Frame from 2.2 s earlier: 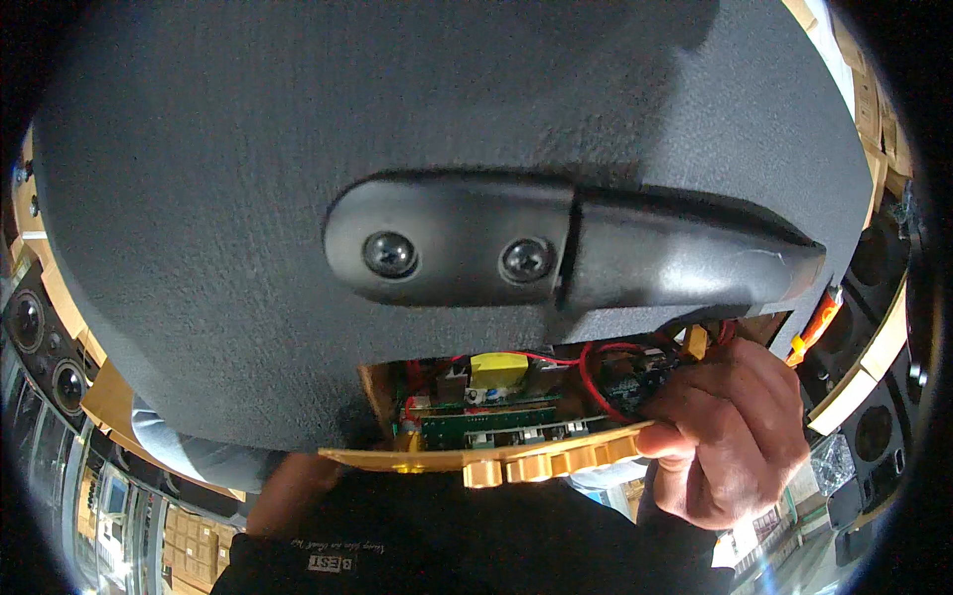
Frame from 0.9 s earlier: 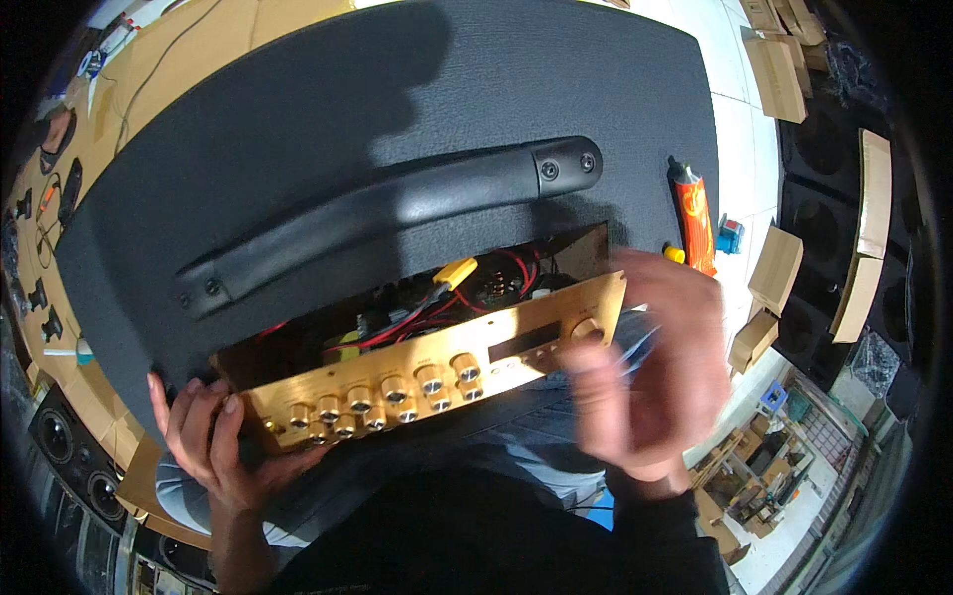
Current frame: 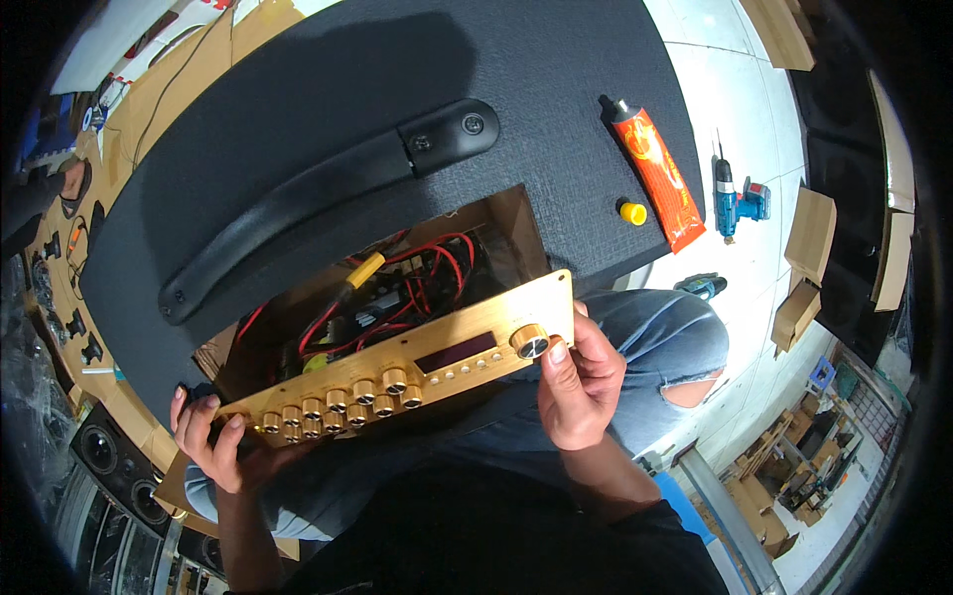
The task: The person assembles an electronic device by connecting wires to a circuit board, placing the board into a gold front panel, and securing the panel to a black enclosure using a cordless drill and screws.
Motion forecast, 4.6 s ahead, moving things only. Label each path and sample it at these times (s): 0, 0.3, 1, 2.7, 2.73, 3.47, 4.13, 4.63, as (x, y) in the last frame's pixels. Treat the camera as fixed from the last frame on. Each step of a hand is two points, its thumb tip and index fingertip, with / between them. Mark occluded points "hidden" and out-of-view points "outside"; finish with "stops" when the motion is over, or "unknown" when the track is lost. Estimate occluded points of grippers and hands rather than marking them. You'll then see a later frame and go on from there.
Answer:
gold amplifier control panel: (405, 369) (399, 368) (393, 338) (378, 319) (378, 320) (351, 305) (350, 306) (362, 284)
left hand: (293, 434)/(231, 414) (301, 430)/(236, 403) (350, 409)/(306, 292) (357, 387)/(356, 325) (357, 388)/(357, 326) (345, 373)/(242, 309) (290, 388)/(182, 346) (355, 352)/(273, 244)
right hand: (543, 352)/(537, 309) (528, 364)/(535, 308) (523, 327)/(525, 289) (506, 316)/(532, 300) (506, 316)/(533, 301) (500, 334)/(568, 298) (509, 308)/(599, 194) (506, 301)/(593, 190)

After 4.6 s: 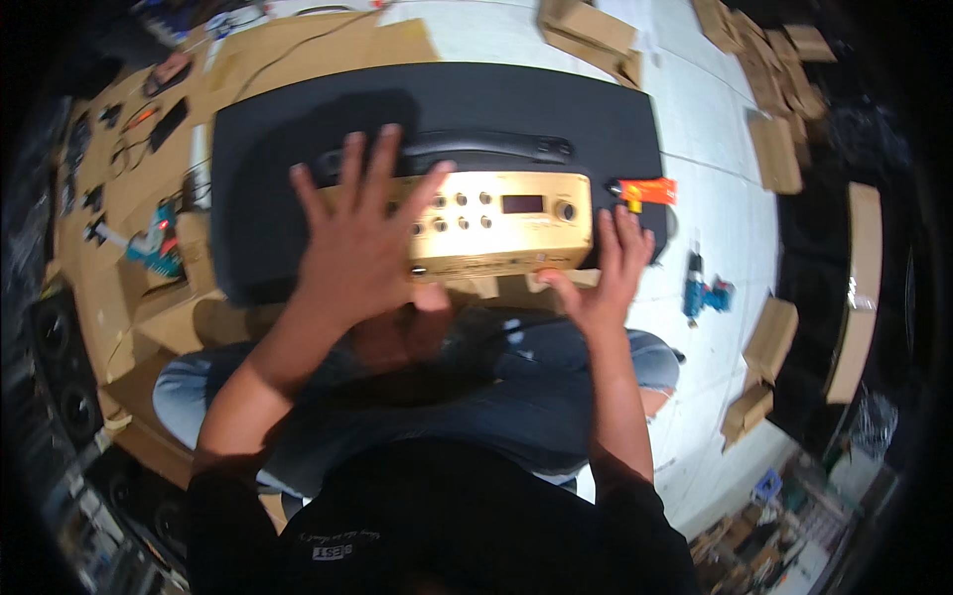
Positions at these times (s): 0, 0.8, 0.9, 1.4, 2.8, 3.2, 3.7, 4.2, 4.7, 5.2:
gold amplifier control panel: (459, 223) (476, 229) (460, 227) (468, 218) (444, 199) (442, 178) (451, 187) (460, 202) (468, 212) (472, 214)
orange glue tube: (645, 190) (645, 190) (645, 190) (645, 190) (645, 190) (645, 190) (645, 190) (645, 190) (674, 236) (622, 437)
left hand: (425, 274)/(441, 164) (439, 236)/(435, 161) (440, 230)/(436, 158) (425, 275)/(429, 158) (379, 242)/(401, 135) (382, 233)/(406, 120) (385, 240)/(413, 115) (382, 263)/(403, 134) (388, 260)/(412, 143) (399, 242)/(432, 132)
right hand: (535, 274)/(605, 213) (338, 257)/(366, 181) (322, 277)/(355, 193) (509, 245)/(520, 204) (631, 390)/(628, 384) (640, 397)/(649, 386) (671, 370)/(679, 356) (669, 269)/(679, 247) (666, 248)/(681, 224) (638, 442)/(638, 448)

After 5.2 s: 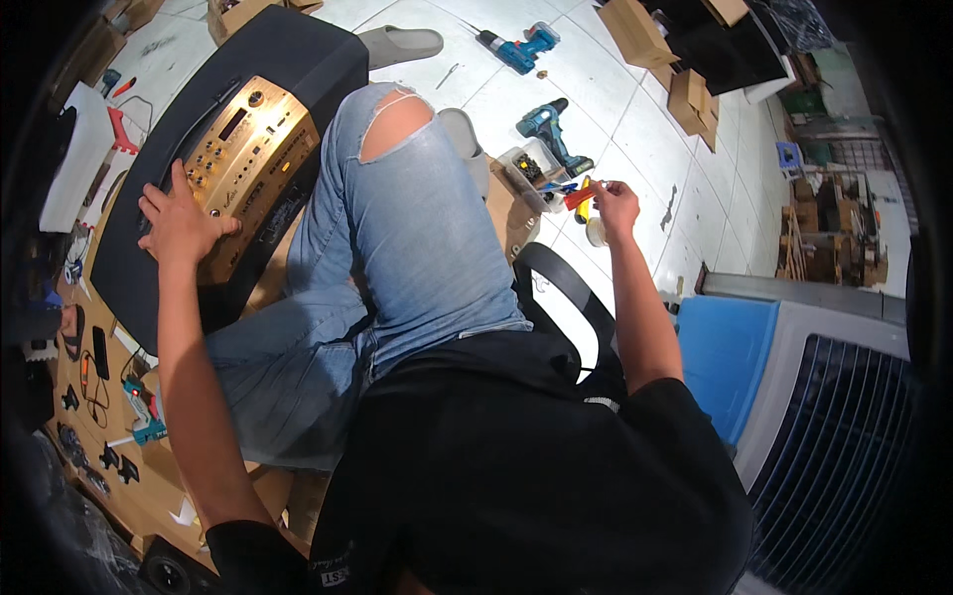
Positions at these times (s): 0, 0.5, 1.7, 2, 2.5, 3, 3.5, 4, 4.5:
gold amplifier control panel: (247, 167) (249, 162) (234, 164) (232, 172) (226, 184) (216, 186) (214, 187) (222, 177) (228, 180)
orange glue tube: (581, 195) (550, 206) hidden hidden (554, 205) stops
left hand: (228, 227)/(181, 158) (228, 229)/(178, 160) (238, 243)/(181, 185) (242, 237)/(185, 188) (217, 294)/(164, 277) (214, 280)/(167, 262) (217, 282)/(169, 268) (201, 206)/(165, 170) (210, 204)/(169, 171)
right hand: (596, 183)/(605, 189) (549, 206)/(563, 199) (293, 132)/(295, 67) (296, 132)/(296, 62) (305, 128)/(296, 57) (189, 233)/(177, 201) (187, 224)/(185, 199) (173, 214)/(163, 174) (181, 179)/(179, 145)

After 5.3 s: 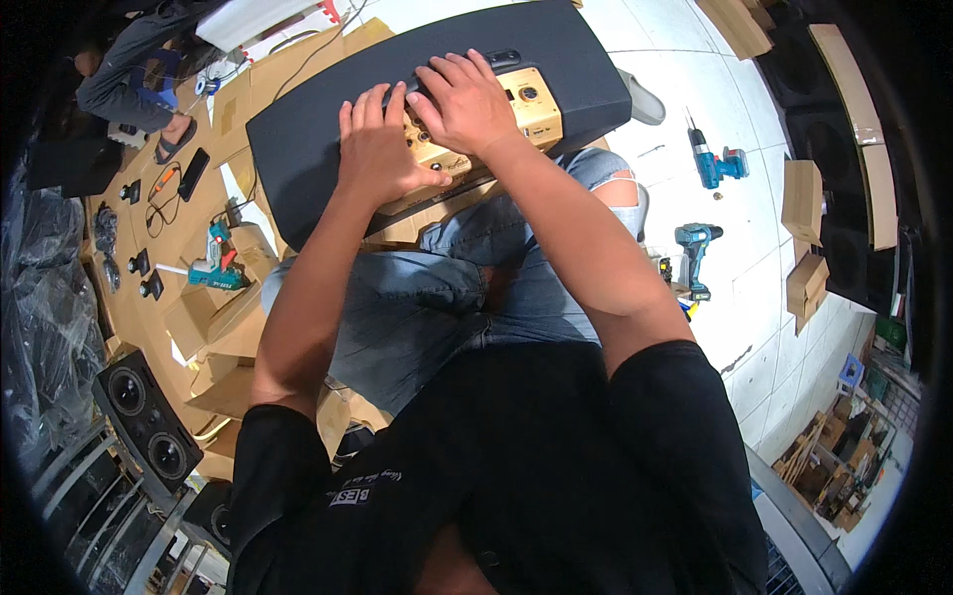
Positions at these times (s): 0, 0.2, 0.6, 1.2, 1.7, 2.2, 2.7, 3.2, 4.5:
gold amplifier control panel: (454, 143) (447, 144) (455, 142) (449, 142) (442, 143) (456, 136) (449, 140) (450, 143) (434, 148)
blue cordless drill with long bit: (713, 162) (713, 162) (713, 162) (713, 162) (713, 162) (713, 162) (713, 162) (713, 162) (669, 189)
left hand: (443, 171)/(401, 86) (441, 174)/(404, 88) (451, 178)/(419, 94) (483, 202)/(446, 127) (452, 160)/(412, 71) (450, 162)/(409, 75) (413, 167)/(397, 80) (420, 172)/(396, 80) (428, 190)/(384, 83)
right hand: (417, 99)/(423, 67) (424, 116)/(428, 74) (427, 113)/(430, 75) (434, 106)/(430, 70) (433, 107)/(430, 70) (427, 112)/(431, 73) (501, 161)/(516, 133) (611, 181)/(619, 174) (642, 178)/(661, 180)

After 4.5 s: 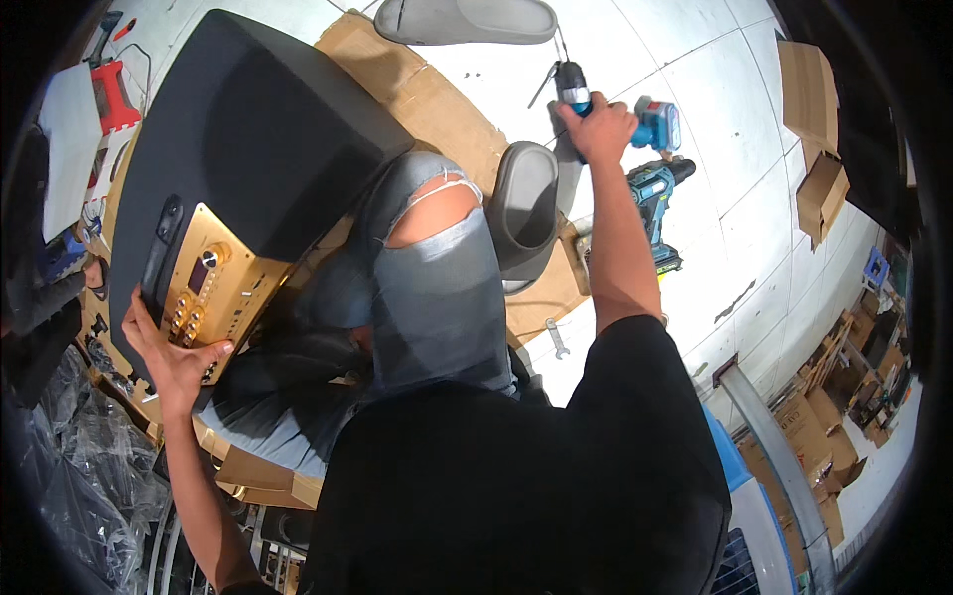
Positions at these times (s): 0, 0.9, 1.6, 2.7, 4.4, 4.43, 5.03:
gold amplifier control panel: (213, 295) (230, 264) (230, 263) (231, 261) (234, 261) (237, 260) (231, 266)
blue cordless drill with long bit: (603, 116) (619, 221) (622, 207) stops
left hand: (228, 346)/(134, 287) (222, 315)/(139, 263) (217, 308)/(137, 262) (220, 300)/(139, 254) stops
right hand: (558, 110)/(591, 100) (631, 198)/(603, 163) (667, 211)/(664, 215) (585, 223)/(595, 220) (602, 235)/(604, 230) (606, 239)/(609, 232) (581, 237)/(582, 224)

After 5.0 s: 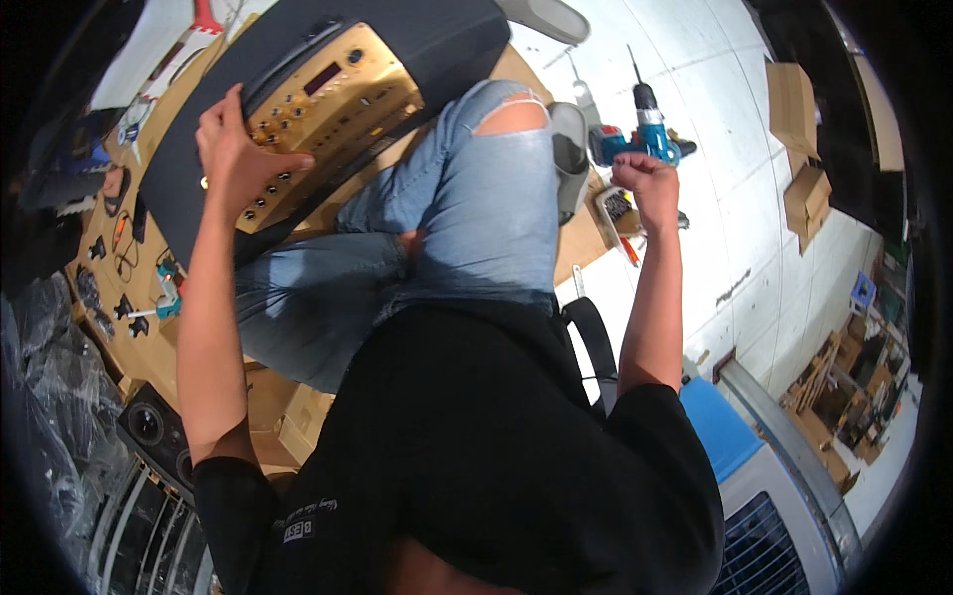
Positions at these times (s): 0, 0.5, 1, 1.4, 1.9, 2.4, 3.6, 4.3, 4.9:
handful of black screws: (619, 167) (399, 4) outside stops
single black screw: hidden hidden hidden hidden hidden (641, 196) (646, 62) (629, 50) (631, 57)
left hand: (297, 155)/(238, 83) (310, 163)/(247, 88) (306, 159)/(244, 85) (288, 165)/(233, 91) (292, 165)/(235, 88) (290, 162)/(231, 88) (288, 171)/(234, 90) stops
right hand: (618, 164)/(617, 158) (401, 10)/outside (473, 20)/outside (634, 196)/(632, 194) (592, 177)/(590, 183) (626, 200)/(621, 185) (649, 57)/(652, 55) (630, 44)/(624, 42) (627, 46)/(623, 42)

